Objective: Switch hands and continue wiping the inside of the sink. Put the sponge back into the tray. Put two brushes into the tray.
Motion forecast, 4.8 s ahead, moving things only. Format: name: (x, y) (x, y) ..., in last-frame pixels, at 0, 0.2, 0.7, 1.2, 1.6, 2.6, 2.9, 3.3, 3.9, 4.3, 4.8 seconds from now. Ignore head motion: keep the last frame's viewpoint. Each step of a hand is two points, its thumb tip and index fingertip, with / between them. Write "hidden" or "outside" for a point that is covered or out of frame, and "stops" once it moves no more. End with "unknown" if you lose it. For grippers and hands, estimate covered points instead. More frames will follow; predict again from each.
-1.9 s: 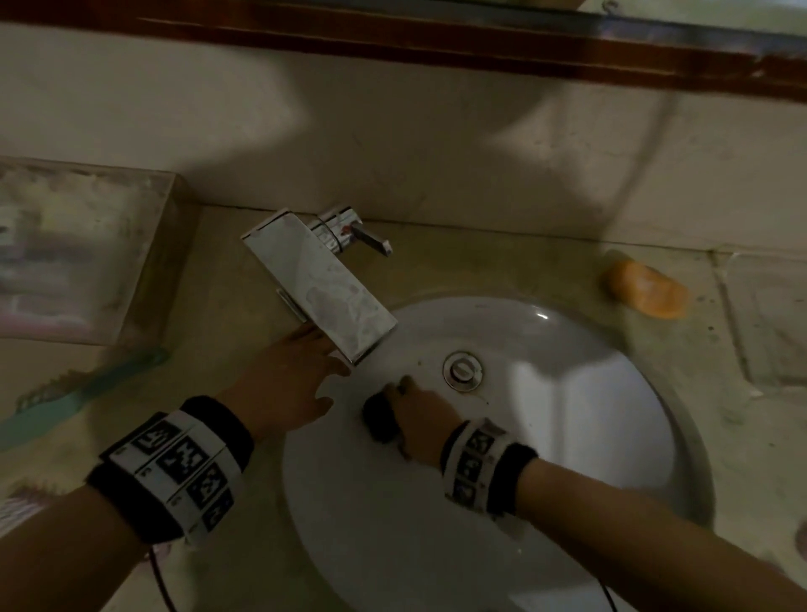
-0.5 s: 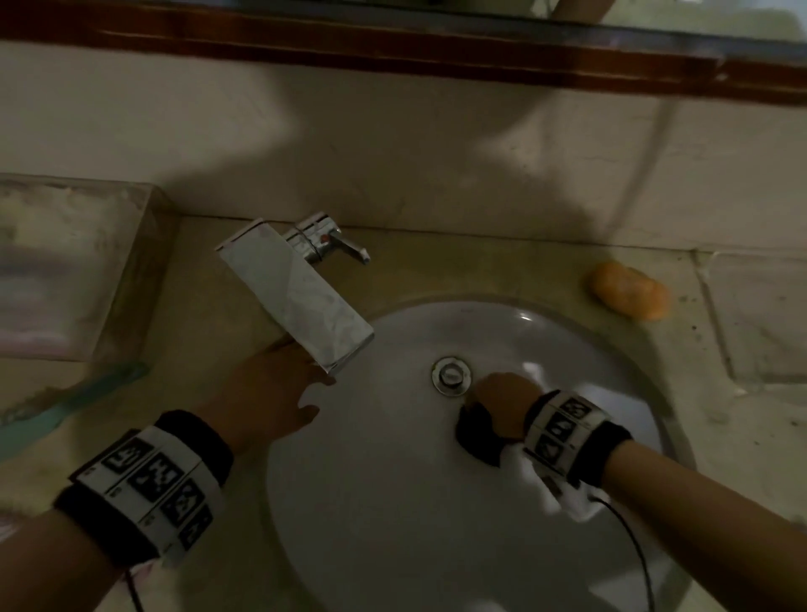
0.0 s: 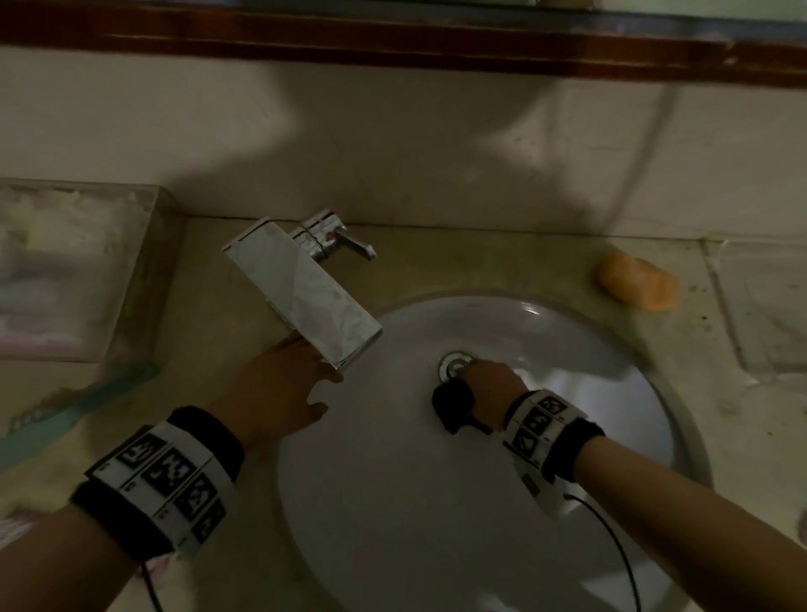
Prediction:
black sponge: (454, 404) (483, 527) (429, 352) (495, 362) (592, 389) outside outside (784, 342) (782, 339) (790, 341) (790, 341)
left hand: (345, 392)/(355, 356) (342, 406)/(346, 374) (342, 391)/(353, 356) (360, 409)/(368, 376) (513, 430)/(494, 414) outside outside outside outside/(800, 300) outside/(784, 478) outside/(761, 600)
right hand: (459, 399)/(457, 381) (486, 510)/(471, 496) (429, 352)/(455, 337) (500, 364)/(525, 344) (623, 449)/(628, 409) outside outside outside outside outside outside

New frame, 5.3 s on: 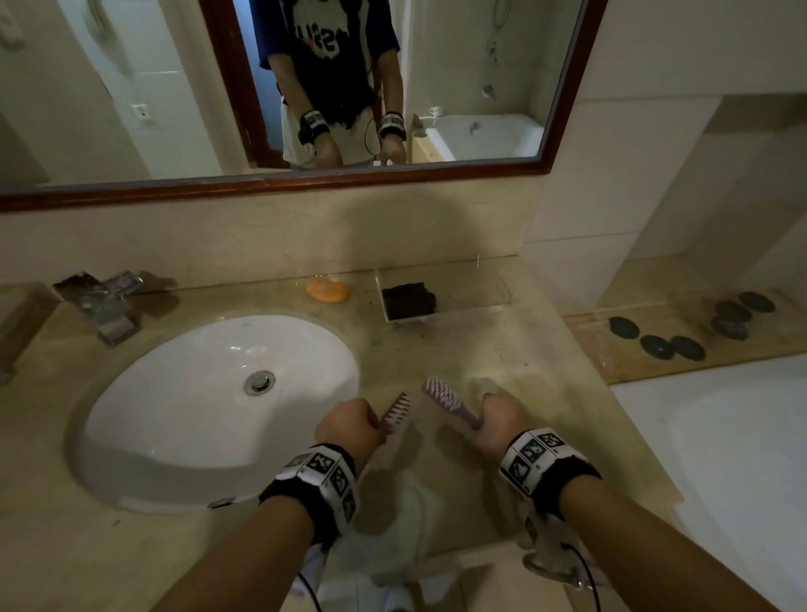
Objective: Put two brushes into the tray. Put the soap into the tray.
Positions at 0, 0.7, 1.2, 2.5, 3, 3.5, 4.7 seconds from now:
orange soap bar: (328, 290) (328, 290) (328, 290) (328, 290) (329, 290) (334, 291) (401, 282)
pink scrub brush: (385, 425) (432, 272) (429, 280) (435, 276) stops
pink scrub brush: (463, 413) (484, 268) (458, 271) (446, 254) (447, 274) stops
left hand: (390, 430)/(381, 429) (435, 266)/(422, 256) (433, 276)/(429, 276) (384, 266)/(383, 256) (321, 299)/(313, 270) (330, 289)/(320, 273) (375, 273)/(367, 261)
right hand: (459, 430)/(478, 422) (483, 280)/(492, 276) (451, 276)/(463, 278) (430, 264)/(433, 255) (348, 298)/(345, 284) (333, 287)/(340, 280) (418, 260)/(416, 258)

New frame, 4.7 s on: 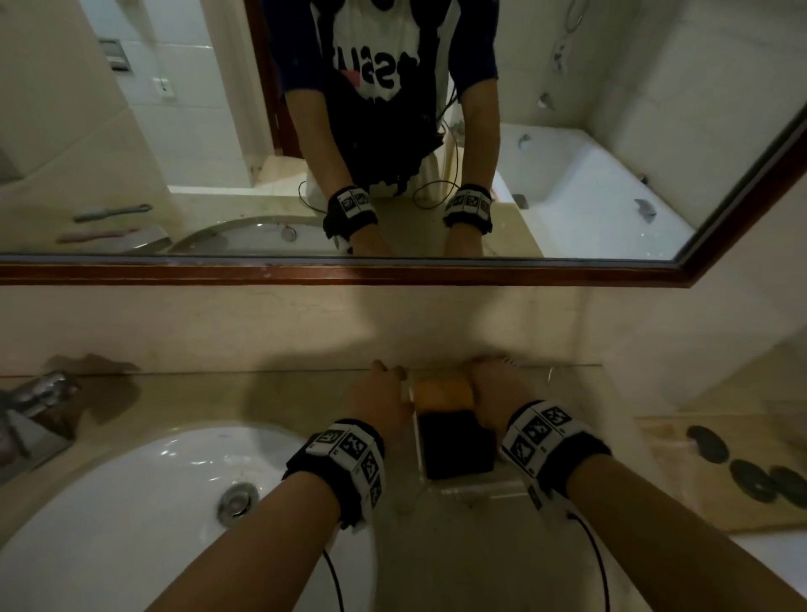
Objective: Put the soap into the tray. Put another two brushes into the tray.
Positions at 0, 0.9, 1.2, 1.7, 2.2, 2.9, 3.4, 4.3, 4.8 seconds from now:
blue scrub brush: hidden outside outside outside outside outside (217, 583) (485, 389) (518, 404)
pink scrub brush: hidden outside outside outside outside outside (323, 571) (558, 381) (561, 391)
left hand: (412, 399)/(401, 371) outside outside outside outside outside (193, 607)/(196, 607) (492, 398)/(489, 404) (507, 404)/(516, 418)
right hand: (475, 388)/(471, 375) (59, 604)/(63, 583) outside outside outside outside outside/(337, 573) (543, 394)/(562, 413) (556, 412)/(561, 396)

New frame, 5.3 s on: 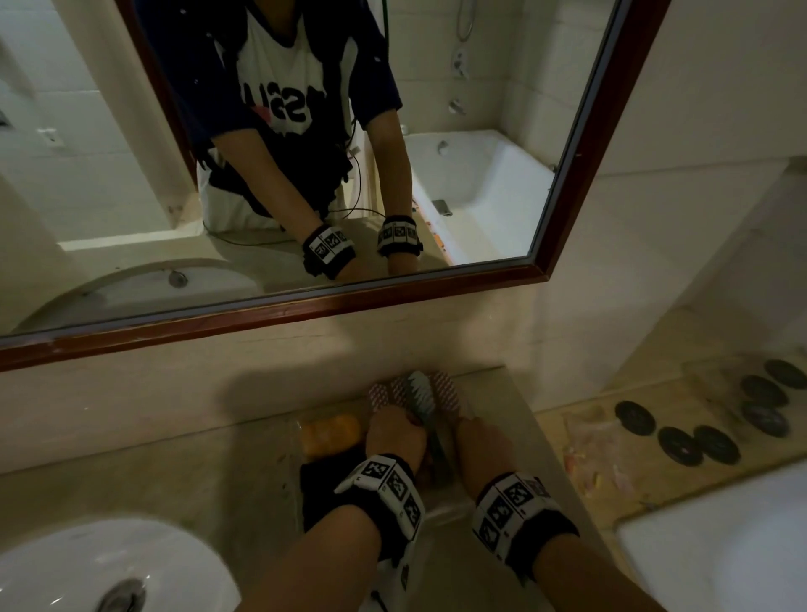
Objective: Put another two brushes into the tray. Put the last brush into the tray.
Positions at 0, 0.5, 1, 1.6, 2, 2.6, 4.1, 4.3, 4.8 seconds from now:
green scrub brush: outside outside outside outside outside outside outside outside (410, 500)
left hand: (415, 427)/(423, 434) (415, 419)/(410, 410) (412, 403)/(405, 427) outside outside outside outside outside (368, 513)/(368, 464)
right hand: (465, 431)/(462, 426) (457, 432)/(459, 431) (454, 418)/(468, 408) (222, 569)/(244, 557) outside outside outside outside (443, 477)/(426, 440)

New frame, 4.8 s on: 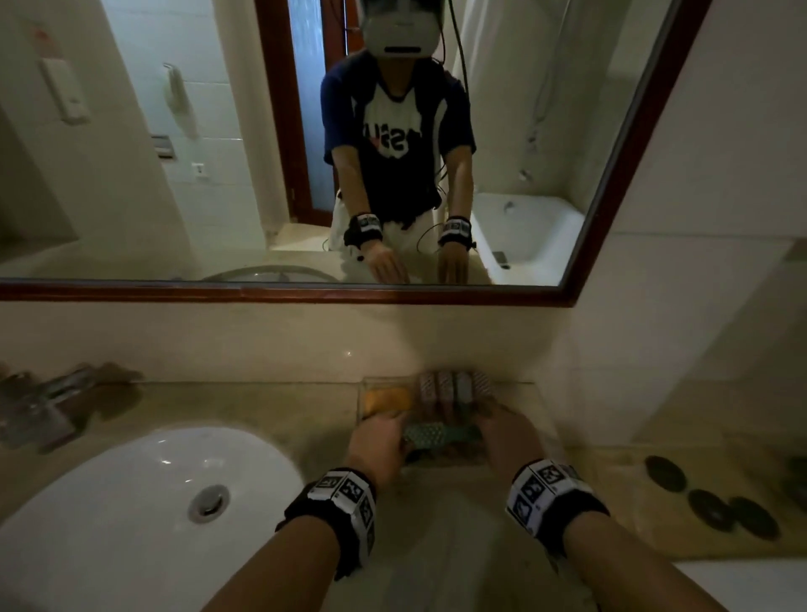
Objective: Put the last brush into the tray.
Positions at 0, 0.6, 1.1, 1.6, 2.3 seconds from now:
left hand: (413, 438)/(417, 410) (431, 426)/(425, 422) (382, 393)/(389, 382) (411, 463)/(411, 420) (399, 458)/(398, 407)
right hand: (470, 434)/(461, 408) (476, 437)/(476, 434) (460, 443)/(446, 432) (492, 411)/(490, 388) (493, 416)/(493, 393)

